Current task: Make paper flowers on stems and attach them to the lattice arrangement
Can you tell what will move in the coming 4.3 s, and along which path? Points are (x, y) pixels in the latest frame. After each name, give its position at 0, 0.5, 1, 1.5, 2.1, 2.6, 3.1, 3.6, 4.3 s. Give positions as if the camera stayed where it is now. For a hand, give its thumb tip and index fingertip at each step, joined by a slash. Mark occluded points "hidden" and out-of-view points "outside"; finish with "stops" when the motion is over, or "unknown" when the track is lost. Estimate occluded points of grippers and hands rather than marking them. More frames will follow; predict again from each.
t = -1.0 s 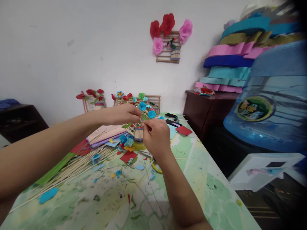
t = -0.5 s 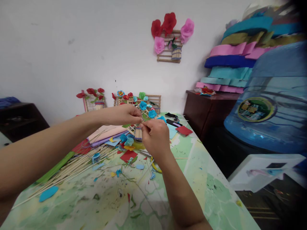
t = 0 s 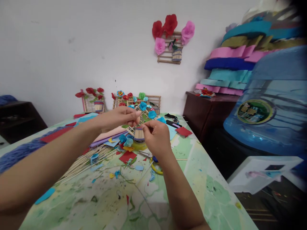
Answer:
thin wire stem: (145, 137) (139, 138) (129, 137) (124, 147) (127, 145) (126, 145) (127, 145) (133, 145) (133, 146)
narrow green paper strip: (141, 125) (136, 127) (129, 128) (125, 132) (125, 135) (124, 135) (124, 135) (127, 131) (129, 131)
left hand: (143, 118)/(139, 126) (134, 126)/(134, 129) (125, 125)/(122, 130) (123, 130)/(117, 136) (126, 130)/(117, 138) (127, 129)/(114, 137) (128, 128)/(110, 134) (128, 125)/(125, 133) (130, 128)/(125, 134)
right hand: (143, 126)/(140, 129) (137, 128)/(135, 134) (131, 129)/(130, 133) (128, 134)/(126, 142) (127, 137)/(125, 146) (126, 137)/(125, 146) (126, 139)/(126, 147) (130, 135)/(126, 139) (131, 133)/(129, 138)

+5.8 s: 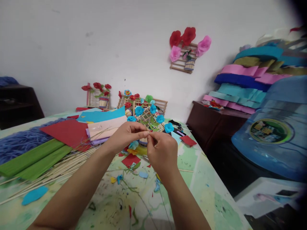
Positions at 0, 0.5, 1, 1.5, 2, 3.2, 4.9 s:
thin wire stem: (150, 150) (150, 150) (146, 149) (145, 150) (144, 150) (148, 145) (139, 145)
narrow green paper strip: (148, 134) (148, 133) (145, 134) (143, 136) (142, 136) (148, 131) (139, 126)
left hand: (150, 133)/(148, 137) (148, 130)/(145, 136) (146, 131)/(138, 136) (144, 133)/(135, 136) (144, 131)/(130, 135) (146, 127)/(139, 135) (140, 125)/(133, 130)
right hand: (149, 136)/(146, 141) (150, 136)/(148, 141) (149, 136)/(146, 142) (146, 139)/(144, 146) (145, 139)/(143, 145) (154, 132)/(149, 134) (160, 146)/(155, 144)

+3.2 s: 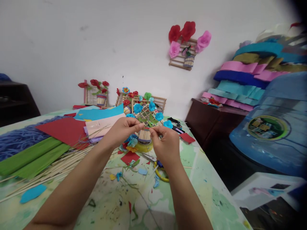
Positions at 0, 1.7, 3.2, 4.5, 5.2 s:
thin wire stem: (147, 142) (138, 143) (136, 137) (135, 133) (136, 132)
narrow green paper strip: (147, 128) (137, 123) (140, 120) (134, 122) (135, 121)
left hand: (145, 125)/(138, 133) (138, 122)/(132, 127) (137, 120)/(132, 126) (136, 119)/(130, 124) (137, 118)/(129, 123)
right hand: (153, 130)/(148, 131) (159, 143)/(155, 140) (142, 119)/(143, 117) (135, 124)/(134, 129) (136, 123)/(134, 128)

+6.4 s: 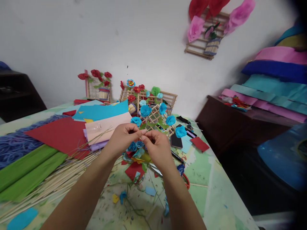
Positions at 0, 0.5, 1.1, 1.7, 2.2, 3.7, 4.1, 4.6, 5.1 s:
left hand: (147, 131)/(138, 138) (144, 129)/(143, 134) (142, 129)/(135, 134) (142, 128)/(137, 136) (142, 127)/(130, 134) (145, 133)/(141, 137) (144, 130)/(135, 136) (145, 132)/(141, 136) (143, 132)/(138, 137)
right hand: (142, 137)/(142, 141) (143, 137)/(143, 142) (140, 139)/(139, 144) (140, 140)/(139, 144) (137, 142)/(136, 147) (142, 138)/(142, 144) (140, 141)/(139, 147) (143, 139)/(142, 146) (143, 139)/(140, 144)

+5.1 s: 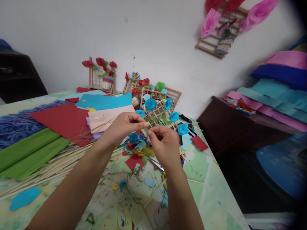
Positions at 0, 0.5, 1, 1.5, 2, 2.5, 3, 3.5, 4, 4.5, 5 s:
thin wire stem: (150, 147) (148, 147) (145, 146) (145, 146) (149, 146) (150, 147) (149, 145) (145, 145) (146, 147) (144, 149) (143, 150)
narrow green paper strip: (148, 130) (146, 130) (143, 131) (143, 131) (149, 129) (148, 130) (148, 129) (155, 125) (144, 130) (143, 132) (141, 132)
left hand: (150, 125)/(144, 129) (149, 124)/(140, 128) (145, 126)/(136, 130) (148, 123)/(137, 132) (151, 125)/(147, 130) (151, 122)/(142, 129) (149, 123)/(140, 131) (146, 124)/(136, 131) (147, 126)/(140, 133) (147, 126)/(136, 133) (145, 122)/(131, 132)
right hand: (149, 131)/(146, 136) (147, 134)/(144, 138) (145, 134)/(142, 140) (144, 135)/(142, 142) (149, 131)/(147, 138) (149, 132)/(146, 137) (151, 133)/(148, 139) (167, 126)/(161, 125) (143, 132)/(144, 142) (142, 135)/(144, 146) (142, 137)/(141, 146)

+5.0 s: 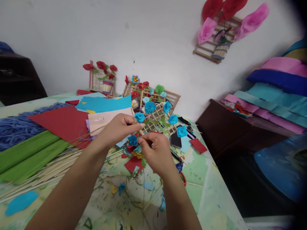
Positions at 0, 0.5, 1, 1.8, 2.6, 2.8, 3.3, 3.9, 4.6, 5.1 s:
thin wire stem: (142, 152) (144, 152) (143, 151) (148, 149) (139, 150) (141, 149) (141, 148) (140, 147) (139, 154) (134, 164)
narrow green paper strip: (140, 135) (142, 134) (140, 135) (145, 133) (140, 134) (141, 134) (141, 133) (156, 126) (135, 143) (135, 147)
left hand: (144, 125)/(130, 135) (146, 128)/(138, 136) (144, 125)/(132, 132) (147, 129)/(146, 133) (144, 127)/(135, 131) (144, 126)/(135, 131) (145, 125)/(136, 130) (144, 124)/(135, 130) (144, 128)/(135, 134) (143, 135)/(134, 139)
right hand: (141, 139)/(140, 149) (143, 136)/(141, 145) (140, 139)/(140, 149) (147, 136)/(145, 145) (142, 139)/(141, 151) (142, 138)/(142, 151) (143, 139)/(141, 148) (166, 128)/(161, 133) (142, 137)/(125, 145) (142, 146)/(125, 155)

